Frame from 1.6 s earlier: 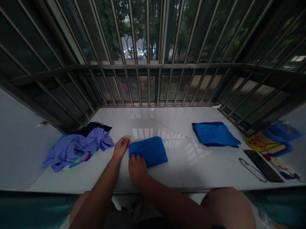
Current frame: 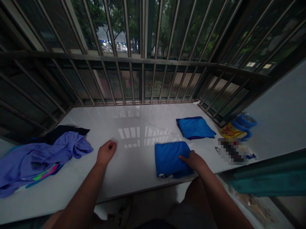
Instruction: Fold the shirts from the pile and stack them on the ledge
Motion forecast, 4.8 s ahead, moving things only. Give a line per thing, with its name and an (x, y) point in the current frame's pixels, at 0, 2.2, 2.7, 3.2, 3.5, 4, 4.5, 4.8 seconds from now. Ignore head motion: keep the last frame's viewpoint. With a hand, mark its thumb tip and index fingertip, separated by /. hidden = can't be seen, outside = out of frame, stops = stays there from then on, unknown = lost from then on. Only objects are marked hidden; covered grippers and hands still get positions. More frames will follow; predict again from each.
folded blue shirt: (173, 159) (197, 127) (199, 128) stops
purple printed T-shirt: (42, 159) (42, 159) (42, 159) (38, 161) (87, 163) (133, 163) (135, 168) (128, 191)
left hand: (116, 143)/(115, 147) (149, 171)/(151, 169) (144, 169)/(147, 167) (88, 147)/(85, 146) (143, 161)/(143, 159) (115, 176)/(115, 166) (102, 167)/(103, 168) (107, 209)/(111, 206)
right hand: (180, 155)/(186, 154) (208, 117)/(211, 118) (180, 151)/(181, 150) (170, 164)/(171, 165) (171, 164)/(171, 165) (173, 166)/(172, 164) (173, 163)/(173, 159) (137, 192)/(137, 169)

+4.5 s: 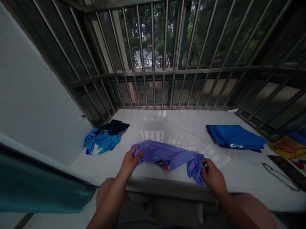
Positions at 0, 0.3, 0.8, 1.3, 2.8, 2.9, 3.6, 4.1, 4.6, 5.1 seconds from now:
purple printed T-shirt: (166, 158) (164, 167) (155, 171) (163, 157) (166, 168) (169, 160) (178, 156) stops
left hand: (142, 149)/(142, 152) (151, 172)/(152, 175) (121, 170)/(125, 172) (143, 132)/(141, 128) (135, 129)/(126, 124) (139, 126)/(134, 119) (143, 138)/(137, 142) (156, 141)/(157, 137) (149, 144)/(151, 144) (143, 145)/(147, 143)
right hand: (203, 166)/(202, 163) (168, 175)/(168, 157) (186, 154)/(180, 153) (197, 130)/(200, 131) (214, 132)/(214, 131) (200, 122)/(202, 120) (171, 146)/(173, 138) (172, 147)/(174, 138) (170, 145)/(165, 143) (167, 142)/(167, 141)

